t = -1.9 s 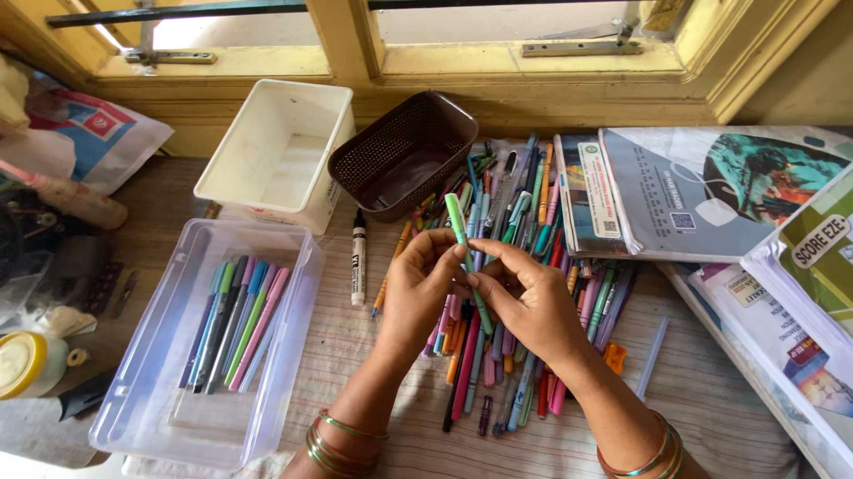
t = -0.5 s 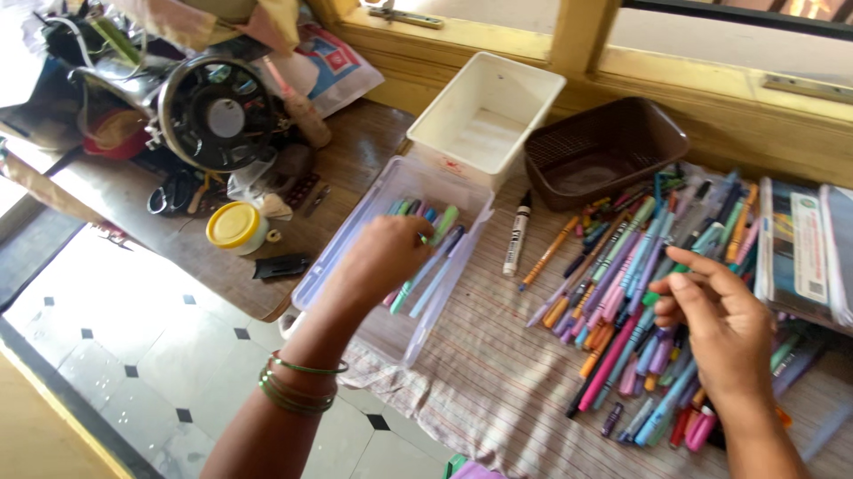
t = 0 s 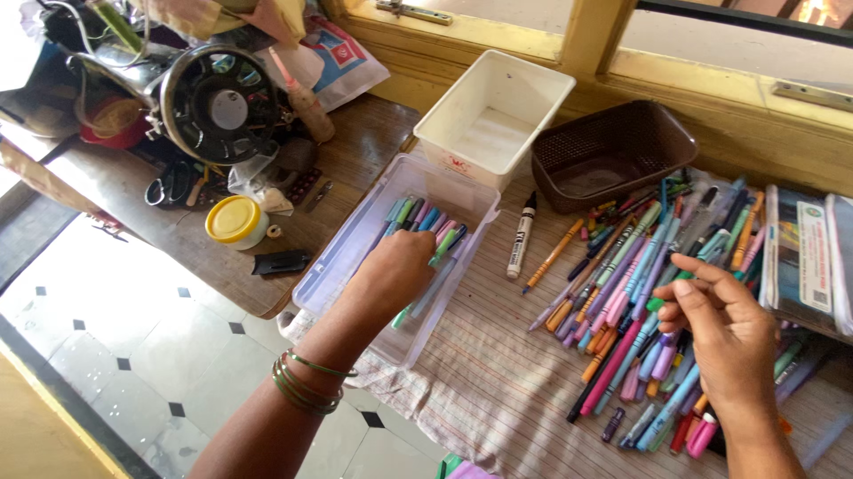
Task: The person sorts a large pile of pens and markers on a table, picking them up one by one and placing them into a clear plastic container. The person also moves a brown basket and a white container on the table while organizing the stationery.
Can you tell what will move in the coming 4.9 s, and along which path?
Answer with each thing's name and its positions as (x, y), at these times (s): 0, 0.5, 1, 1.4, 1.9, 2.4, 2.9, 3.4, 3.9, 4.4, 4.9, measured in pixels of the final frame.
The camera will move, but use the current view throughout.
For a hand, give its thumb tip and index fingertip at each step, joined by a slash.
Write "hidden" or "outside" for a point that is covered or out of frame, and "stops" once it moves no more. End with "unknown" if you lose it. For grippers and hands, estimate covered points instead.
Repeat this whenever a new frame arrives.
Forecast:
green pen with light green cap: (426, 273) (448, 274) stops
orange striped pen: (553, 255) (553, 255) (563, 248) (572, 242) (658, 295) (670, 271) (672, 284) (622, 185) (433, 244) (435, 253) (434, 256)
left hand: (427, 265)/(423, 257) (445, 228)/(446, 223) (560, 251)/(566, 245) (553, 255)/(547, 252) (641, 291)/(650, 277) (656, 313)/(667, 299) (660, 318)/(664, 279) (571, 236)/(589, 210) (413, 255)/(418, 254) (416, 258)/(424, 255) (511, 266)/(521, 249)

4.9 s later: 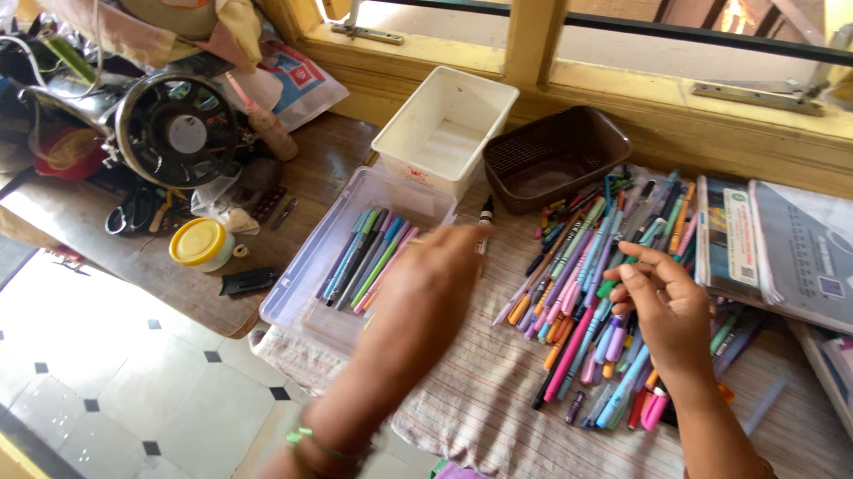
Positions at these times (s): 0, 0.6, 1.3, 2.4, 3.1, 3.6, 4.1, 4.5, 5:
brown pen with clear cap: (528, 275) (558, 252) (614, 249) (445, 154) (399, 306) (398, 292) (411, 281) hidden hidden
pale mint green pen: (572, 246) (572, 246) (572, 246) (572, 246) (572, 246) (572, 246) (572, 246) (572, 246) (596, 245)
left hand: (466, 264)/(475, 248) (558, 282)/(548, 250) (609, 272)/(616, 254) (431, 190)/(426, 178) (401, 287)/(404, 279) (360, 326)/(374, 317) (381, 312)/(381, 317) (394, 278)/(389, 271) (564, 257)/(565, 254)
right hand: (626, 268)/(621, 246) (631, 272)/(625, 248) (612, 278)/(608, 262) (623, 267)/(610, 248) (614, 273)/(608, 252) (616, 274)/(610, 253) (618, 274)/(610, 252) (623, 274)/(616, 251) (642, 268)/(637, 244)

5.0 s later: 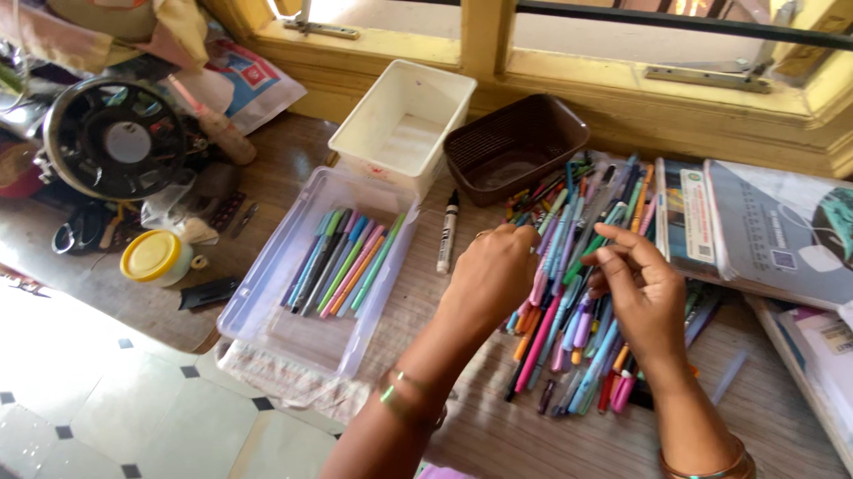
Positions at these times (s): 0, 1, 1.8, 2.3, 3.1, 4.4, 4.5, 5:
pale mint green pen: (558, 234) (621, 223) (618, 226) (567, 150) (381, 268) (388, 271) stops
light blue pen with pink cap: hidden hidden hidden (550, 260) (550, 260) (559, 245) (561, 239) (572, 235)
light pink pen: hidden hidden hidden hidden (535, 263) (548, 241) (550, 240) (541, 245)
left hand: (528, 247)/(529, 244) (583, 266)/(589, 246) (595, 275)/(597, 258) (522, 226)/(519, 205) (364, 299)/(361, 292) (536, 281)/(545, 245) (528, 269)/(536, 241) (555, 249)/(555, 227)
right hand: (604, 253)/(598, 229) (607, 250)/(603, 229) (609, 253)/(603, 250) (617, 246)/(609, 230) (599, 253)/(596, 234) (620, 249)/(617, 226) (615, 252)/(611, 229) (601, 257)/(618, 213)

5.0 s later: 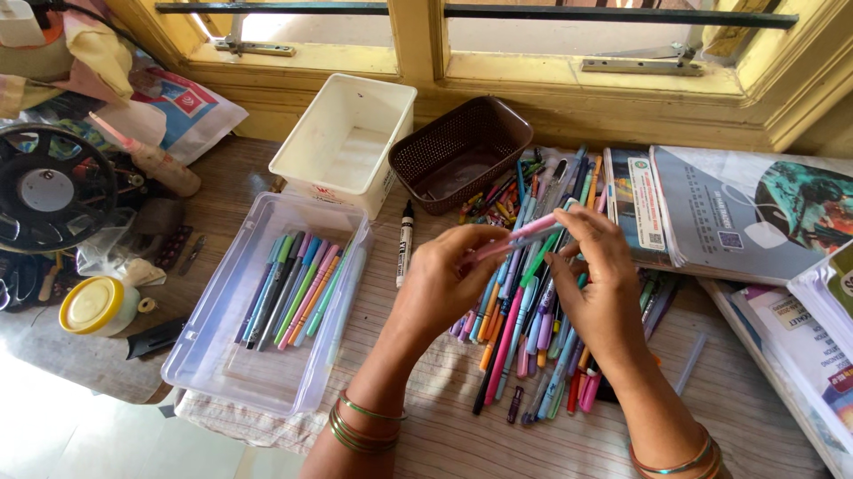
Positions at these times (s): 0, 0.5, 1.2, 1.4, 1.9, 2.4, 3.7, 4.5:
light blue pen with pink cap: (517, 238) (615, 213) (507, 239) (504, 240) (504, 238) (338, 198) (296, 287) (296, 287)
light pink pen: (488, 251) (510, 238) hidden hidden hidden (495, 259) stops
purple pen: hidden hidden hidden hidden hidden (462, 278) (462, 278) (488, 254)
left hand: (502, 254)/(500, 232) (493, 258)/(495, 250) (515, 255)/(510, 245) (506, 248)/(509, 235) (508, 252)/(509, 231) (341, 230)/(335, 202) (443, 266)/(447, 249) (483, 269)/(482, 232)
right hand: (551, 255)/(560, 211) (592, 237)/(588, 219) (510, 285)/(511, 254) (513, 284)/(512, 245) (509, 286)/(511, 242) (519, 275)/(519, 238) (527, 271)/(526, 234) (528, 272)/(527, 235)

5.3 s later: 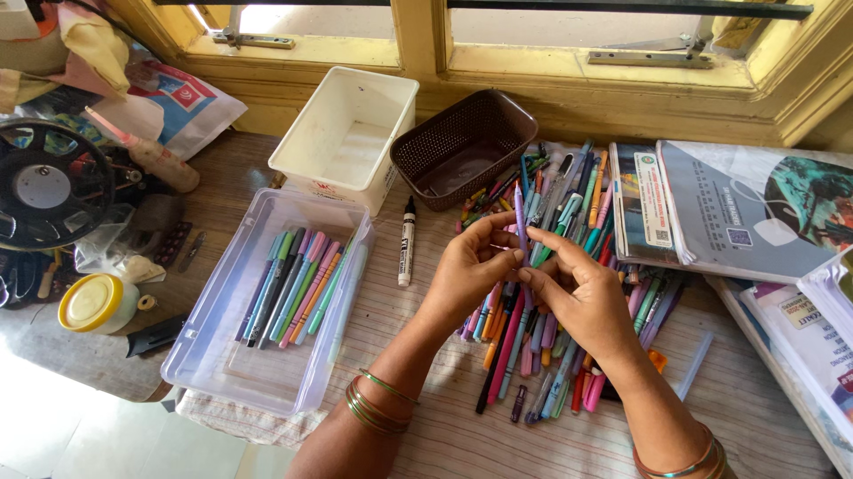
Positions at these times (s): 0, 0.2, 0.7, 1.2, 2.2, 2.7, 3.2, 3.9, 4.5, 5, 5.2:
purple pen: (522, 236) (522, 236) (521, 237) (434, 193) (291, 268) (290, 287) stops
grey-blue patterned pen: hidden hidden hidden hidden hidden hidden (484, 249) (531, 266) (512, 217) (523, 222) (523, 223)
left hand: (518, 253)/(519, 216) (518, 253)/(519, 218) (520, 258)/(518, 218) (432, 228)/(427, 184) (288, 275)/(286, 256) (472, 251)/(479, 240) (471, 268)/(468, 251) (504, 263)/(520, 248) (519, 246)/(512, 220) (518, 249)/(519, 224) (523, 256)/(520, 224)

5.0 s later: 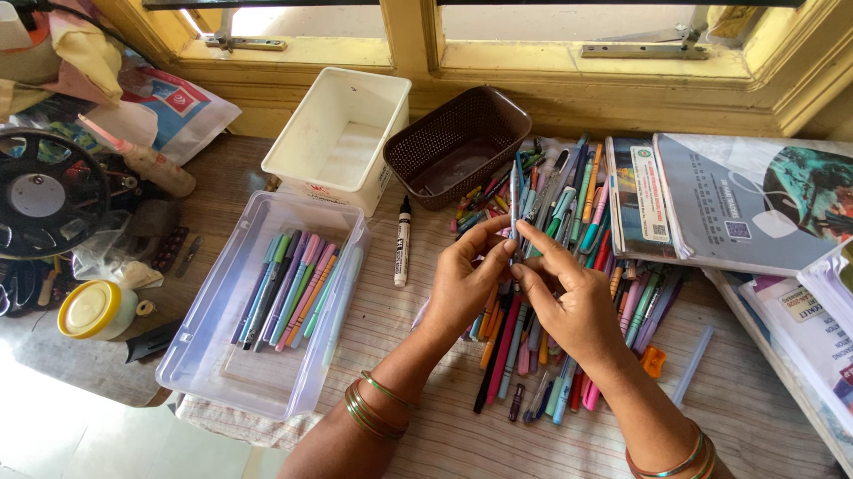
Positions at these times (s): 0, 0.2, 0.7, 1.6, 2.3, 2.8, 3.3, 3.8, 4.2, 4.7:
grey-blue patterned pen: (514, 217) (515, 218) (377, 179) hidden (295, 298) stops
lavender pen: hidden hidden hidden hidden hidden (563, 249) (566, 233) (590, 209) (549, 218) (515, 211)
left hand: (511, 244)/(513, 219) (517, 251)/(514, 219) (371, 234)/(368, 209) (320, 283)/(305, 265) (530, 268)/(536, 250) (536, 278)/(536, 256) (526, 277)/(531, 252) (530, 262)/(531, 245) (538, 250)/(537, 227) (504, 232)/(506, 216)
right hand: (520, 272)/(520, 224) (516, 272)/(521, 220) (518, 271)/(515, 228) (519, 274)/(511, 240) (576, 245)/(567, 221) (550, 264)/(564, 223) (564, 266)/(575, 219) (580, 244)/(593, 209) (551, 254)/(547, 221) (549, 293)/(535, 281)

